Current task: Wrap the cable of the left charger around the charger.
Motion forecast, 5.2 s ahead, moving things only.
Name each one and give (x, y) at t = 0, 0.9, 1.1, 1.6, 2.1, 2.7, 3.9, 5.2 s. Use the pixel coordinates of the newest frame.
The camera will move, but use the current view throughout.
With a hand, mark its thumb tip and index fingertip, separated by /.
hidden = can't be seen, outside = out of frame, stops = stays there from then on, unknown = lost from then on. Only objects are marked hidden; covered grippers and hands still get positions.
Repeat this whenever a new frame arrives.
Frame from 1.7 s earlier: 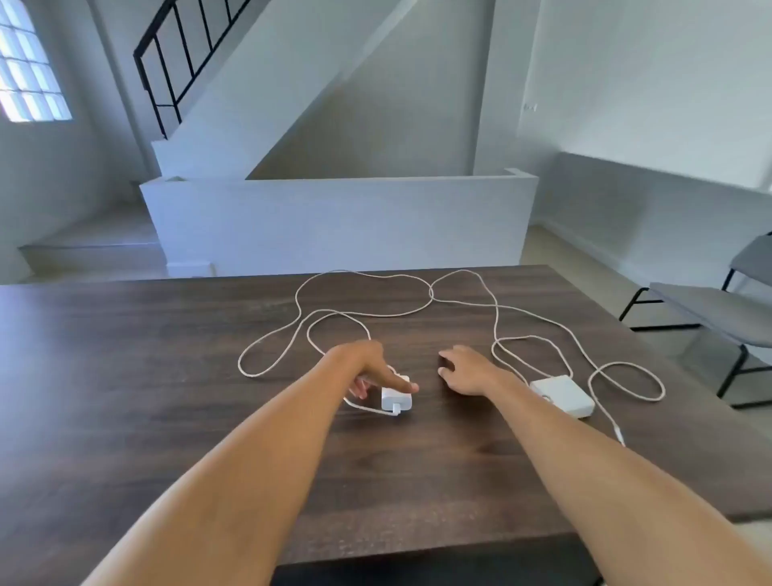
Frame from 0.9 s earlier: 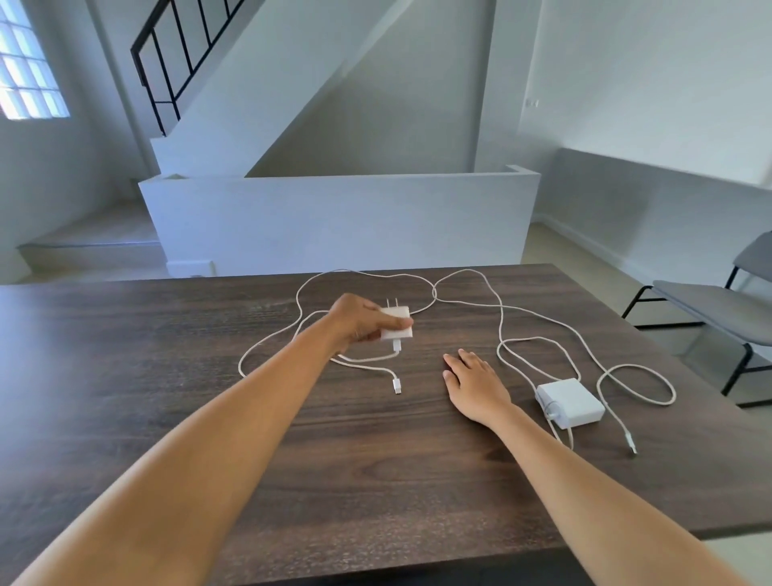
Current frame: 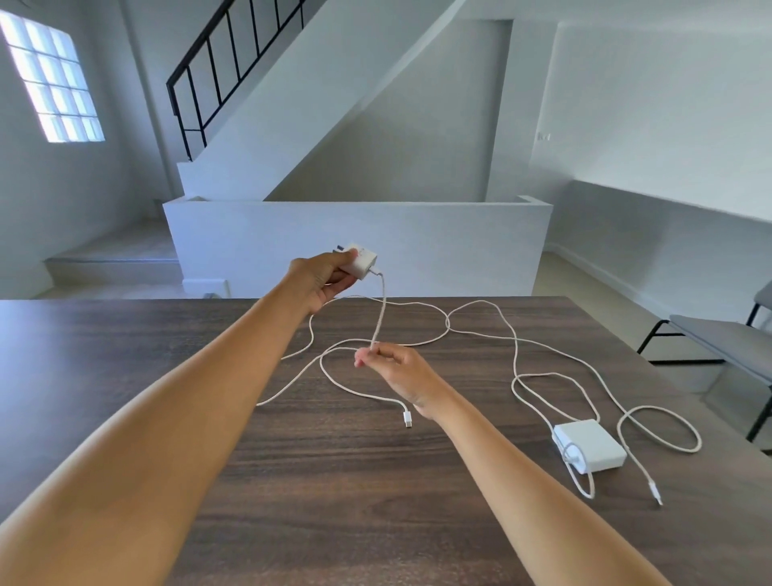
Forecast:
small white charger with cable: (359, 260) (362, 323) (365, 324) (350, 266) (353, 270) (355, 320) (347, 300) (302, 237)
left hand: (357, 253)/(347, 259) (367, 316)/(361, 325) (369, 315)/(361, 327) (345, 255)/(345, 272) (353, 261)/(357, 275) (363, 305)/(340, 324) (348, 281)/(337, 300) (295, 222)/(292, 241)
right hand: (357, 350)/(352, 368) (419, 278)/(439, 288) (410, 262)/(428, 271) (385, 303)/(382, 319) (392, 307)/(411, 328) (397, 270)/(413, 281) (400, 292)/(418, 309) (345, 284)/(361, 309)

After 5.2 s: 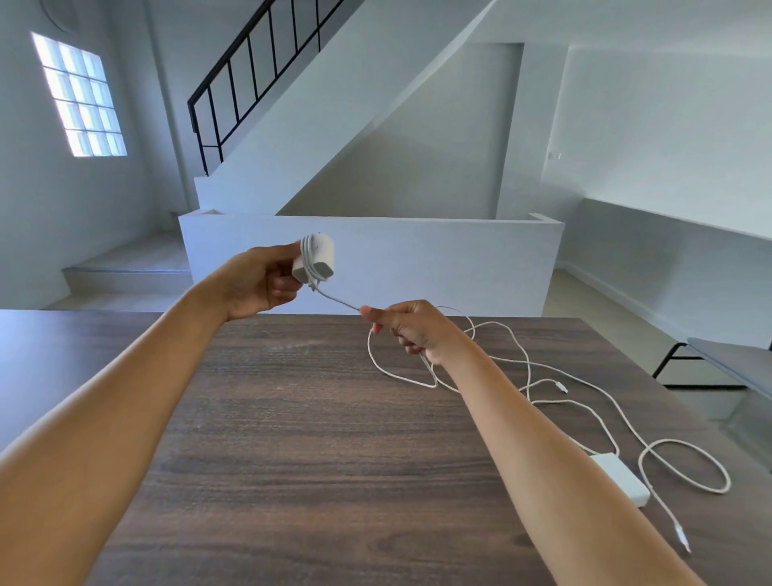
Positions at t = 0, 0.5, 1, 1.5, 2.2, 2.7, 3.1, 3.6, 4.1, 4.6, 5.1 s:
small white charger with cable: (315, 259) (331, 342) (332, 273) (321, 291) (341, 255) (343, 261) (338, 258) (357, 261) (371, 341) (353, 286) (364, 244)
left hand: (308, 244)/(305, 263) (342, 330)/(320, 343) (324, 258)/(324, 291) (317, 284)/(296, 307) (335, 254)/(343, 256) (329, 259)/(343, 263) (328, 242)/(341, 254) (350, 238)/(362, 257) (380, 319)/(375, 341) (348, 272)/(344, 298) (349, 227)/(364, 239)
right hand: (357, 307)/(372, 332) (370, 279)/(392, 291) (369, 268)/(375, 294) (393, 243)/(402, 275) (388, 264)/(391, 297) (388, 262)/(389, 289) (389, 266)/(389, 293) (390, 309)/(394, 331) (390, 280)/(401, 282) (384, 284)/(377, 305) (384, 302)/(379, 319)

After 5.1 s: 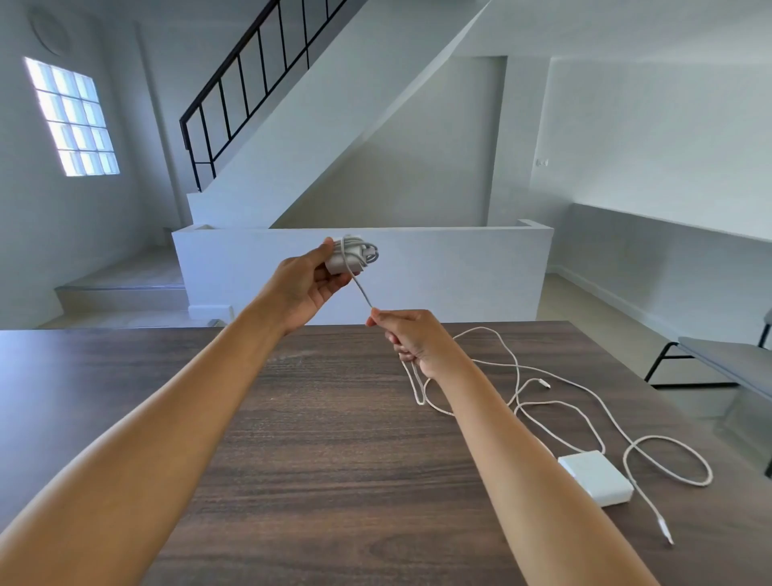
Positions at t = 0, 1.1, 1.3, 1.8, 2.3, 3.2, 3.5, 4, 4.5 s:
small white charger with cable: (349, 255) (353, 295) (349, 302) (323, 269) (330, 271) (303, 278) (322, 264) (340, 326) (303, 298)
left hand: (333, 239)/(348, 250) (340, 282)/(345, 295) (341, 288)/(341, 302) (310, 255)/(315, 281) (317, 249)/(330, 270) (293, 265)/(290, 289) (306, 251)/(321, 261) (343, 303)/(342, 326) (302, 291)/(298, 312)
right hand: (370, 310)/(366, 327) (363, 260)/(365, 267) (366, 266)/(364, 276) (336, 307)/(332, 312) (363, 312)/(370, 332) (335, 317)/(330, 330) (338, 340)/(335, 361) (371, 307)/(395, 319) (361, 290)/(364, 308)

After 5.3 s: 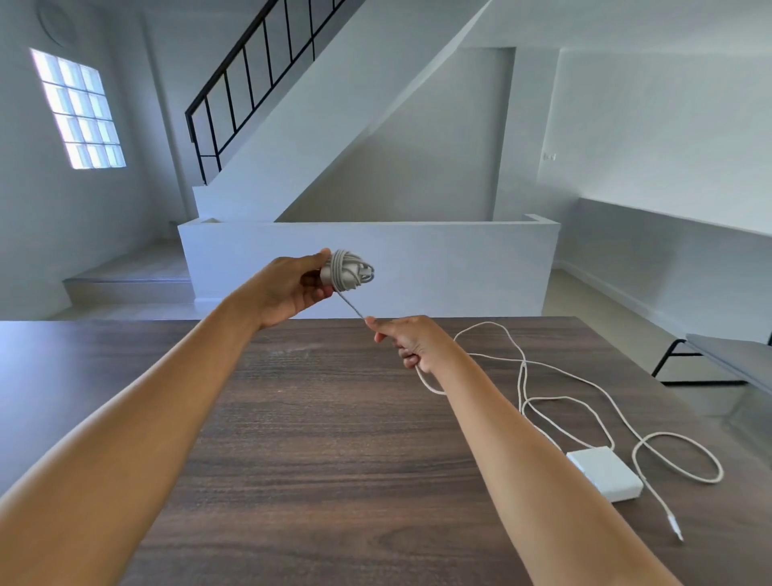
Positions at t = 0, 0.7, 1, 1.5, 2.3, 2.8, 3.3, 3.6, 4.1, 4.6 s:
small white charger with cable: (346, 271) (338, 315) (327, 272) (340, 252) (334, 307) (331, 255) (336, 279) (335, 312) (329, 269) (342, 378)
left hand: (331, 252)/(340, 269) (338, 295)/(320, 318) (317, 256)/(313, 285) (322, 232)/(334, 246) (335, 288)/(311, 310) (316, 242)/(328, 256) (325, 252)/(337, 275) (333, 290)/(326, 318) (311, 255)/(323, 270) (334, 296)/(332, 308)
right hand: (363, 319)/(376, 342) (371, 282)/(372, 297) (342, 306)/(336, 321) (360, 310)/(364, 330) (375, 283)/(372, 298) (340, 313)/(339, 328) (376, 303)/(387, 320) (374, 272)/(377, 287) (339, 294)/(331, 306) (340, 335)/(337, 354)

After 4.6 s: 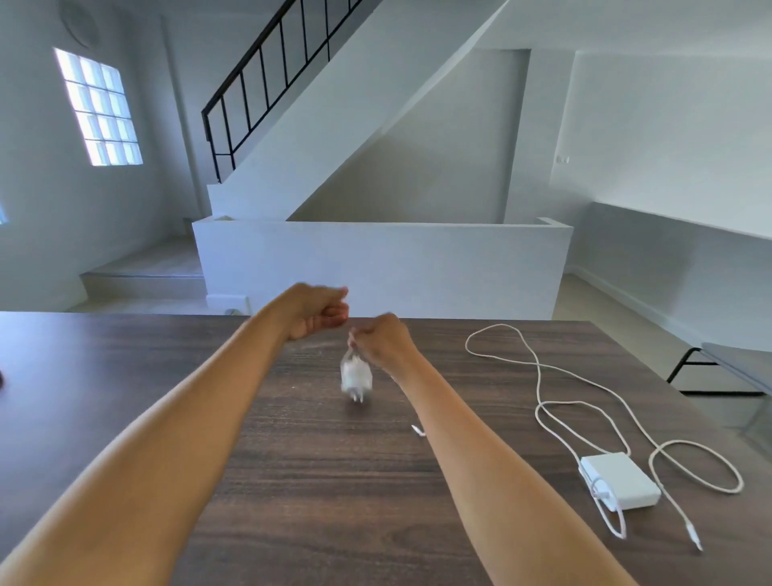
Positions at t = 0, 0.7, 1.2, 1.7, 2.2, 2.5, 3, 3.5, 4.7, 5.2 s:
small white charger with cable: (356, 375) (360, 336) (369, 341) (366, 322) (342, 295) (336, 290) (340, 283) (346, 306) (351, 308) (352, 273)
left hand: (349, 294)/(347, 305) (352, 351)/(338, 323) (365, 355)/(359, 347) (367, 334)/(365, 321) (338, 288)/(341, 297) (335, 284)/(331, 291) (338, 278)/(336, 280) (343, 297)/(344, 299) (344, 302)/(343, 311) (336, 256)/(349, 274)
right hand: (355, 333)/(352, 351) (424, 375)/(418, 387) (428, 389)/(428, 405) (402, 357)/(402, 320) (352, 336)/(341, 356) (345, 336)/(344, 343) (352, 332)/(350, 345) (398, 317)/(416, 325) (373, 305)/(368, 314) (380, 335)/(383, 351)

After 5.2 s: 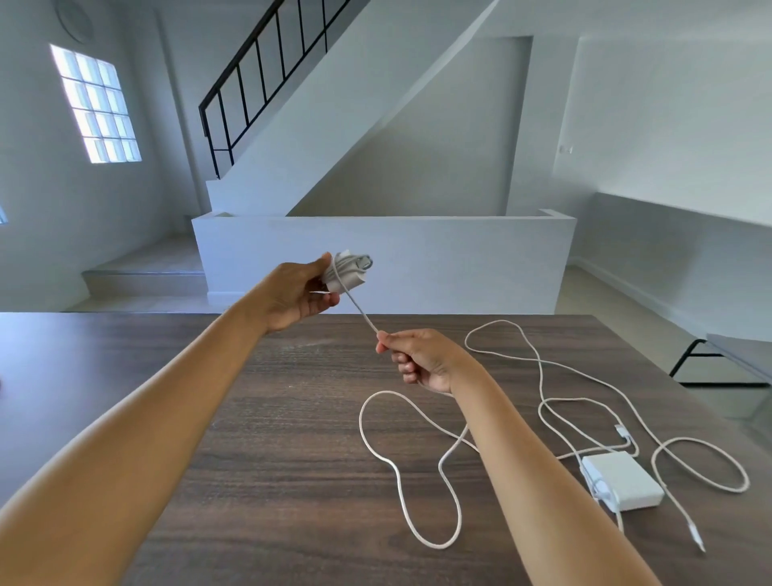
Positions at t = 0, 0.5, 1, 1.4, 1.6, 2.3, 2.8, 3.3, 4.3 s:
small white charger with cable: (346, 272) (353, 342) (343, 294) (342, 269) (341, 267) (337, 340) (337, 277) (342, 280) (329, 264)
left hand: (330, 255)/(344, 273) (361, 317)/(351, 346) (337, 273)/(319, 300) (326, 251)/(335, 270) (327, 247)/(337, 268) (346, 317)/(329, 342) (322, 255)/(324, 284) (332, 257)/(346, 280) (315, 244)/(322, 265)
right hand: (377, 336)/(379, 352) (391, 296)/(402, 306) (368, 303)/(364, 315) (359, 341)/(354, 357) (378, 338)/(379, 354) (384, 280)/(385, 292) (351, 324)/(349, 334) (365, 325)/(378, 346) (346, 320)/(345, 338)

